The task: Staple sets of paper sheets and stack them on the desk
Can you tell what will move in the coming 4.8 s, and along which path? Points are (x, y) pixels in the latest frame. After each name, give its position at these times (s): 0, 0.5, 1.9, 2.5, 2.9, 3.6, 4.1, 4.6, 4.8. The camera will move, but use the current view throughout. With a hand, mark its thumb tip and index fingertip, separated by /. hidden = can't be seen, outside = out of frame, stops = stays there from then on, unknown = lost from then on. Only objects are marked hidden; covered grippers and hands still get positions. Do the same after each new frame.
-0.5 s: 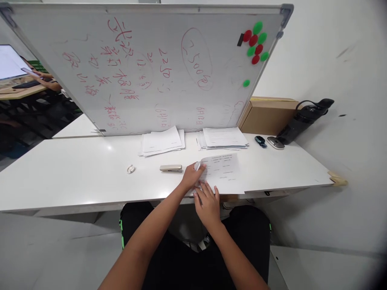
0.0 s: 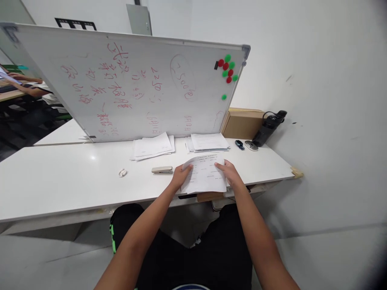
set of printed paper sheets: (204, 175) (201, 181) (198, 172) (198, 178) (193, 176) (198, 182) (194, 185) (191, 193) (192, 192)
left hand: (192, 166)/(192, 168) (187, 194)/(190, 183) (180, 181)/(180, 181) (182, 178)/(182, 175) (179, 175)/(179, 170) (184, 179)/(185, 177) (169, 161)/(168, 165) (170, 166)/(169, 169) (170, 167)/(170, 168)
right hand: (217, 162)/(219, 158) (207, 178)/(206, 172) (207, 180)/(206, 178) (212, 184)/(212, 179) (205, 179)/(206, 170) (206, 186)/(207, 182) (205, 188)/(205, 187) (202, 194)/(202, 194) (202, 195)/(202, 194)

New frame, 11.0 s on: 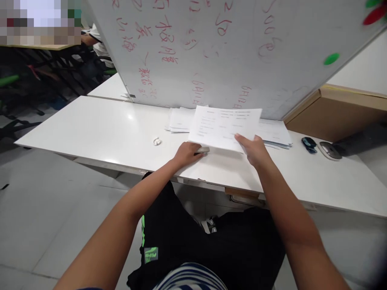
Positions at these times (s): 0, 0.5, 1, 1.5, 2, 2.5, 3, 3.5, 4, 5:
set of printed paper sheets: (224, 129) (192, 118) stops
right hand: (235, 136)/(237, 135) (206, 114)/(215, 109) (247, 133)/(248, 127) (259, 143)/(258, 136) (263, 144)/(258, 139) (264, 148)/(259, 142) (259, 142)/(259, 141) (258, 142)/(261, 142) (258, 142)/(261, 143) (260, 141)/(261, 146)

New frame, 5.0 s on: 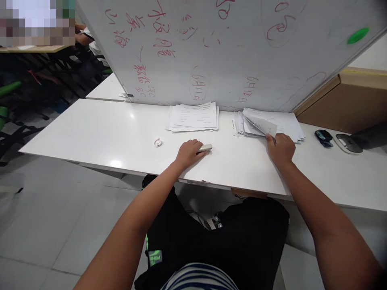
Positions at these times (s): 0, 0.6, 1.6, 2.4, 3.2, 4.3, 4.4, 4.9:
set of printed paper sheets: (268, 124) (274, 124) (285, 132) (229, 184) (248, 191) (236, 204) (247, 192) (243, 159)
left hand: (206, 152)/(202, 149) (206, 152)/(201, 149) (204, 151)/(199, 149) (191, 192)/(194, 189) (218, 194)/(212, 200) (218, 204)/(216, 197) (221, 200)/(218, 191) (225, 167)/(220, 158)
right hand: (268, 137)/(269, 142) (275, 136)/(276, 138) (288, 153)/(289, 155) (233, 203)/(228, 200) (255, 211)/(246, 198) (255, 214)/(251, 201) (264, 209)/(261, 196) (252, 177)/(244, 166)

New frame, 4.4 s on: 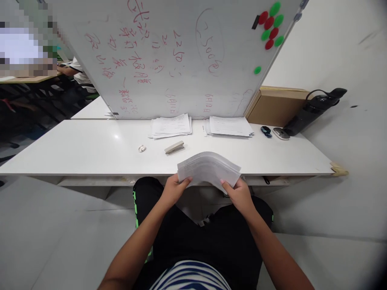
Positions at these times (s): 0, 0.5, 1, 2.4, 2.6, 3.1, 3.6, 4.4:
set of printed paper sheets: (209, 168) (202, 145) (197, 155) (217, 185) (209, 182) (208, 178) (205, 177) (204, 177)
beige stapler: (174, 147) (174, 147) (174, 147) (179, 155) (179, 159) (179, 157) stops
left hand: (191, 178)/(191, 174) (189, 151)/(188, 148) (187, 161)/(187, 159) (177, 157)/(180, 153) (182, 161)/(184, 152) (189, 145)/(188, 147) (192, 147)/(190, 148) (193, 149)/(190, 148)
right hand: (222, 179)/(222, 173) (209, 156)/(206, 152) (208, 163)/(206, 158) (231, 192)/(227, 188) (223, 189)/(220, 185) (220, 185)/(218, 182) (217, 183)/(215, 181) (216, 183)/(215, 181)

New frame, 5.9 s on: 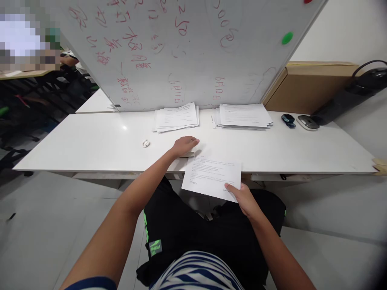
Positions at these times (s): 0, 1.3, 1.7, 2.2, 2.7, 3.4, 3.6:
set of printed paper sheets: (212, 176) (229, 175) (228, 176) (227, 175) (228, 136) (177, 107) (176, 115)
left hand: (199, 140)/(198, 142) (189, 133)/(193, 139) (190, 133)/(193, 139) (190, 134)/(193, 139) (188, 134)/(191, 141) (190, 138)/(187, 148) (191, 138)/(187, 149)
right hand: (225, 183)/(224, 180) (243, 184)/(242, 181) (241, 184)/(241, 181) (240, 184)/(240, 181) (236, 146)/(239, 143) (185, 110)/(188, 108) (186, 113)/(193, 104)

